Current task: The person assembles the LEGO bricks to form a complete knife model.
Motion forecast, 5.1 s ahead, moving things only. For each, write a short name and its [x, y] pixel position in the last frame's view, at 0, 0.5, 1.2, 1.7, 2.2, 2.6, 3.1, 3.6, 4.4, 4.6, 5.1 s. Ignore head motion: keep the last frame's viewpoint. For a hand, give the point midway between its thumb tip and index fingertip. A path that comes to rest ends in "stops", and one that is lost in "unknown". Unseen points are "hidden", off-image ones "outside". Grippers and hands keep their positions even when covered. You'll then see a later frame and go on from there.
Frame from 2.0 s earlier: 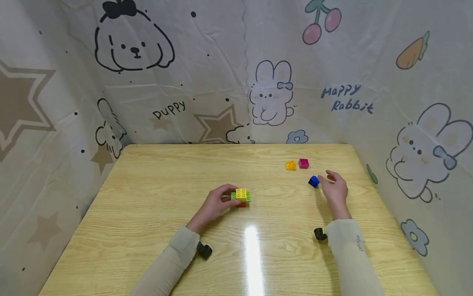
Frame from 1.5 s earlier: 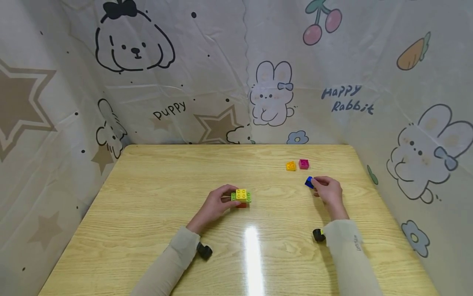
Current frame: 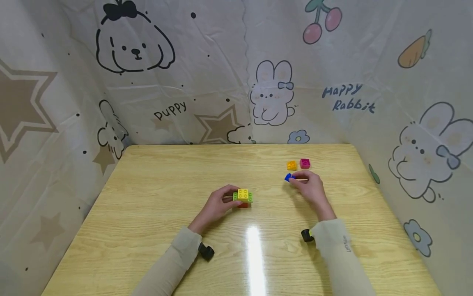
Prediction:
blue brick: [289, 178] [269, 179] [254, 190] [252, 192] stops
right hand: [289, 176] [269, 177] [254, 188] [251, 191] stops

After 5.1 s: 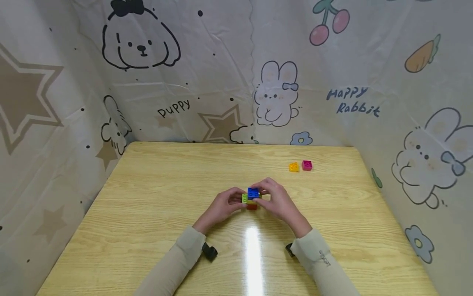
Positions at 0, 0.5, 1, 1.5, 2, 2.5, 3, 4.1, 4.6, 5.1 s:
magenta brick: [307, 165] [307, 165] [307, 165] [306, 164] [309, 163] [307, 164] [302, 165] [279, 169] [271, 175] [268, 179]
right hand: [251, 193] [270, 178] [309, 163] [305, 162] [308, 162] [307, 163] [301, 163] [277, 167] [269, 173] [263, 177]

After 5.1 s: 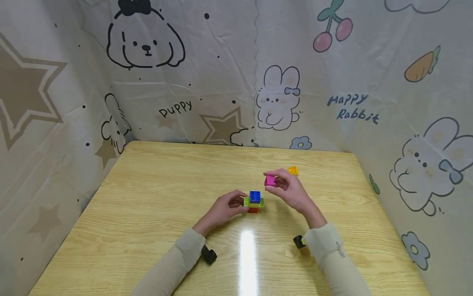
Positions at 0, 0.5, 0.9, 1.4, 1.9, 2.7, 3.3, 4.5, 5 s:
magenta brick: [270, 181] [265, 186] [263, 191] [259, 193] stops
right hand: [264, 180] [259, 186] [256, 189] [251, 192] stops

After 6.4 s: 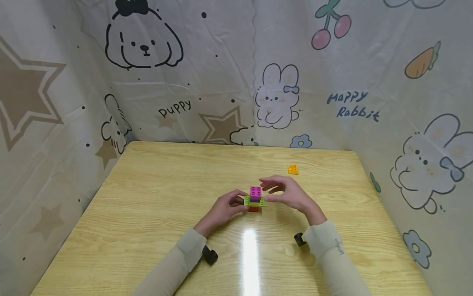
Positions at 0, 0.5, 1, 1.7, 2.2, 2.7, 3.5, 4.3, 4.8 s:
orange-yellow sloped brick: [293, 169] [294, 169] [296, 170] [294, 171] [287, 172] [281, 172] [281, 177] stops
right hand: [261, 187] [289, 165] [291, 168] [289, 171] [283, 170] [275, 171] [275, 176] stops

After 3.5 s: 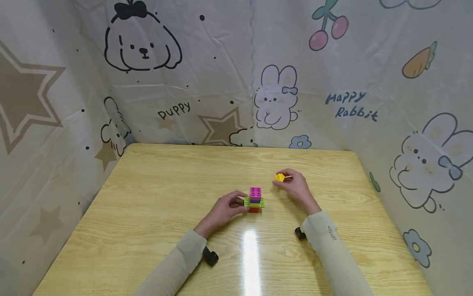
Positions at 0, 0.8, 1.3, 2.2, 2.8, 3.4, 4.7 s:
orange-yellow sloped brick: [280, 178] [279, 180] [278, 181] [273, 181] [266, 177] [264, 182] [257, 188]
right hand: [274, 177] [274, 179] [272, 180] [270, 179] [264, 175] [264, 181] [256, 188]

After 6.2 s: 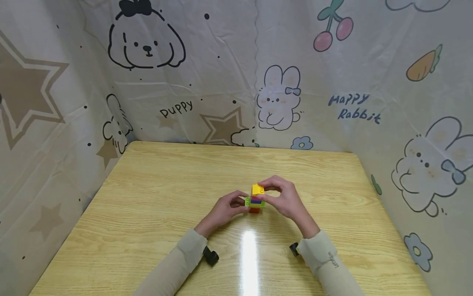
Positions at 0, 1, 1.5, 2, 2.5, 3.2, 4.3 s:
right hand: [256, 190] [255, 191] [256, 190] [255, 190] [256, 190] [261, 202] [261, 200]

